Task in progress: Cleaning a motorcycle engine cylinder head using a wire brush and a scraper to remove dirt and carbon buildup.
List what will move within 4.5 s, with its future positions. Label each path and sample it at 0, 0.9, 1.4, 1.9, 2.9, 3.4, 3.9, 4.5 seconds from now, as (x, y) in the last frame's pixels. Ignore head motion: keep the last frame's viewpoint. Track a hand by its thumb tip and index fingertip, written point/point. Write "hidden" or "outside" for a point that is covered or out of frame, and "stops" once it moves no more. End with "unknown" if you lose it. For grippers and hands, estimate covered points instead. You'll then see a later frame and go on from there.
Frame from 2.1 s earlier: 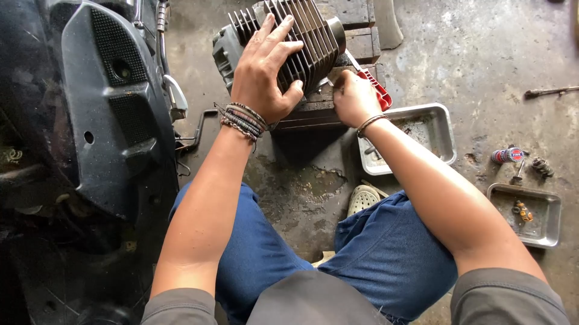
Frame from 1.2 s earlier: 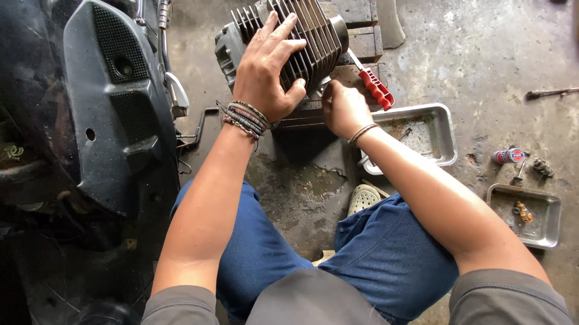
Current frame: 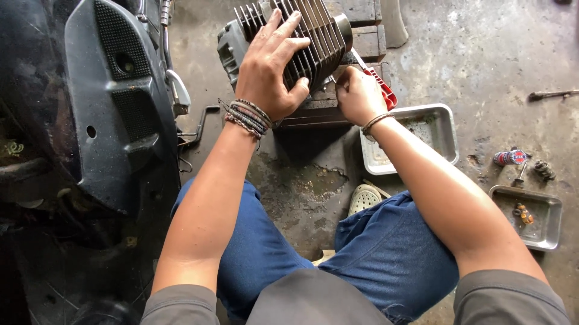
red-handled wire brush: (367, 70) (367, 70) (367, 70) (367, 70) (367, 70) (370, 72) (410, 69) (401, 63)
thin metal T-handle scraper tool: (337, 85) (344, 121) (343, 128) (339, 109) (343, 110) (282, 31) (289, 36) (288, 30)
left hand: (299, 77)/(309, 45) (300, 77)/(311, 44) (300, 78)/(309, 44) (298, 78)/(307, 47) (352, 102)/(352, 103) (279, 50)/(280, 60) (284, 55)/(278, 61) (282, 50)/(278, 57)
right hand: (342, 88)/(341, 84) (326, 101)/(327, 98) (324, 104)/(325, 96) (335, 104)/(338, 100) (404, 22)/(402, 23) (366, 91)/(379, 69) (431, 79)/(431, 67) (422, 56)/(423, 52)

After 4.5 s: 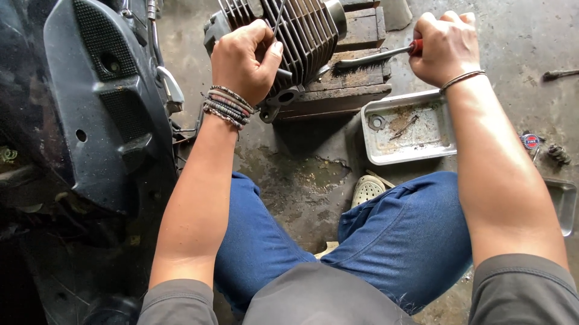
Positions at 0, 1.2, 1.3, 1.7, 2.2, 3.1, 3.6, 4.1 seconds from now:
red-handled wire brush: (400, 51) (387, 48) (387, 48) (385, 45) (397, 42) (410, 45) (398, 50) (379, 43)
left hand: (272, 44)/(268, 51) (276, 45)/(272, 52) (277, 45)/(273, 50) (281, 47)/(275, 52) (283, 45)/(276, 51) (278, 45)/(270, 54) (280, 48)/(273, 55) (286, 45)/(276, 52)
right hand: (421, 43)/(422, 39) (403, 35)/(400, 36) (406, 35)/(402, 38) (406, 23)/(398, 25) (420, 17)/(414, 20) (429, 22)/(421, 27) (415, 35)/(407, 43) (399, 28)/(395, 32)

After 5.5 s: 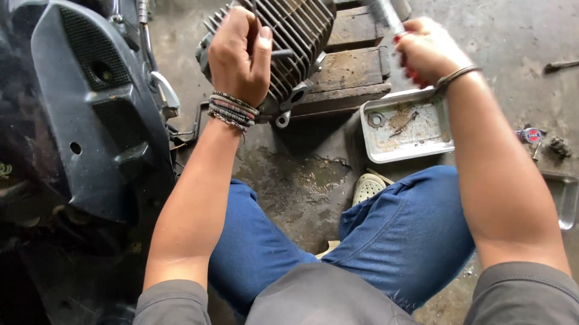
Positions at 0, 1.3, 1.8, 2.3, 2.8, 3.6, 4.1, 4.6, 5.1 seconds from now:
finned engine cylinder head: (271, 50) (289, 53) stops
red-handled wire brush: (397, 30) (335, 78) (339, 73) (355, 67) (337, 71) (341, 64) (339, 70) (340, 68) (354, 66)
thin metal T-handle scraper tool: (256, 18) (249, 0) (241, 2) (238, 3) outside stops
left hand: (260, 28)/(258, 38) outside/(250, 6) (249, 8)/(249, 17) (246, 5)/(245, 18) (247, 1)/(246, 14) (249, 7)/(246, 17) stops
right hand: (403, 44)/(393, 40) (325, 97)/(341, 70) (331, 91)/(343, 64) (344, 83)/(364, 56) (326, 93)/(343, 64) (330, 88)/(345, 54) (333, 98)/(342, 63) (332, 92)/(344, 56) (346, 87)/(361, 57)

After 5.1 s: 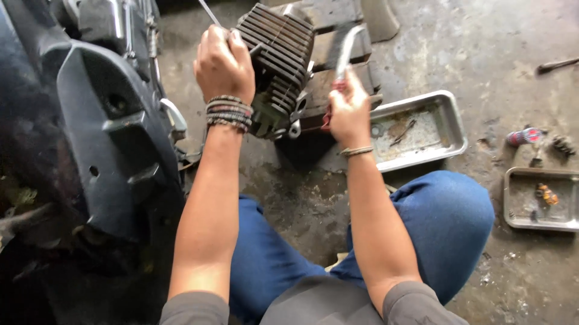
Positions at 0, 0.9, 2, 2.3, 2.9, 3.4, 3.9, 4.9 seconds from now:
red-handled wire brush: (340, 76) (326, 75) (325, 73) (324, 75) (324, 76) (323, 73) (325, 73) (326, 82)
thin metal T-handle scraper tool: (220, 27) (224, 29) (221, 33) (222, 37) (221, 36) (220, 33) (220, 36) (218, 41)
left hand: (234, 36)/(231, 41) (233, 31)/(231, 38) (233, 38)/(231, 49) (234, 43)/(233, 50) (233, 40)/(231, 49) (231, 38)/(230, 47) (232, 41)/(229, 48) (233, 48)/(231, 56)
right hand: (334, 96)/(346, 67) (320, 97)/(326, 67) (322, 92)/(329, 62) (320, 95)/(324, 69) (322, 99)/(324, 67) (319, 95)/(325, 66) (322, 94)/(326, 65) (321, 102)/(328, 73)

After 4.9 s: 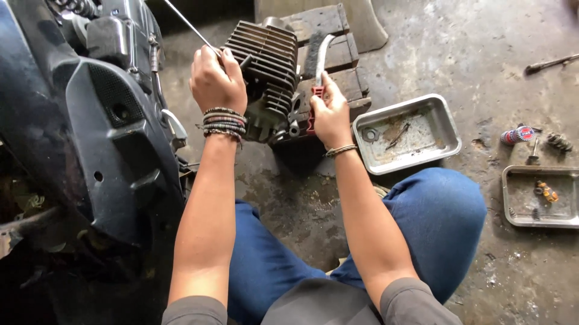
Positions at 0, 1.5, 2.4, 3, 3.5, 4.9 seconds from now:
red-handled wire brush: (318, 82) (304, 110) (305, 102) (306, 104) (302, 112) (306, 109)
thin metal T-handle scraper tool: (210, 47) (215, 34) (212, 36) (211, 37) (213, 31) (209, 25)
left hand: (225, 53)/(223, 60) (224, 33)/(226, 44) (220, 38)/(221, 47) (222, 38)/(221, 49) (222, 35)/(223, 41) (223, 35)/(224, 41)
right hand: (314, 101)/(320, 73) (289, 139)/(309, 115) (290, 131)/(312, 108) (295, 133)/(310, 109) (290, 143)/(313, 121) (297, 138)/(315, 115)

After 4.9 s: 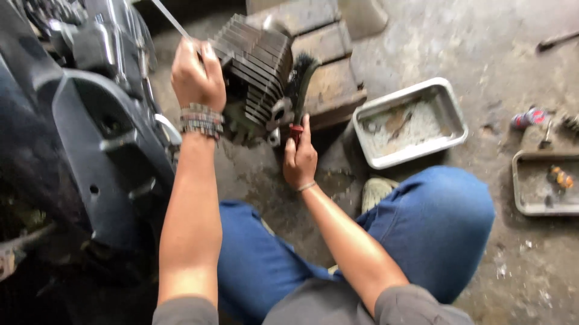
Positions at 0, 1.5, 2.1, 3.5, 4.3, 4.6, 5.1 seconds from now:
red-handled wire brush: (299, 113) (299, 124) (299, 125) (287, 132) (313, 106) (295, 117) (292, 124)
thin metal T-handle scraper tool: (189, 38) (192, 45) (190, 47) (189, 44) (196, 48) stops
right hand: (291, 143)/(308, 118) (291, 154)/(306, 131) (291, 155)/(303, 130) (279, 161)/(288, 137) (306, 127)/(301, 115) (289, 137)/(286, 125) (282, 146)/(282, 131)

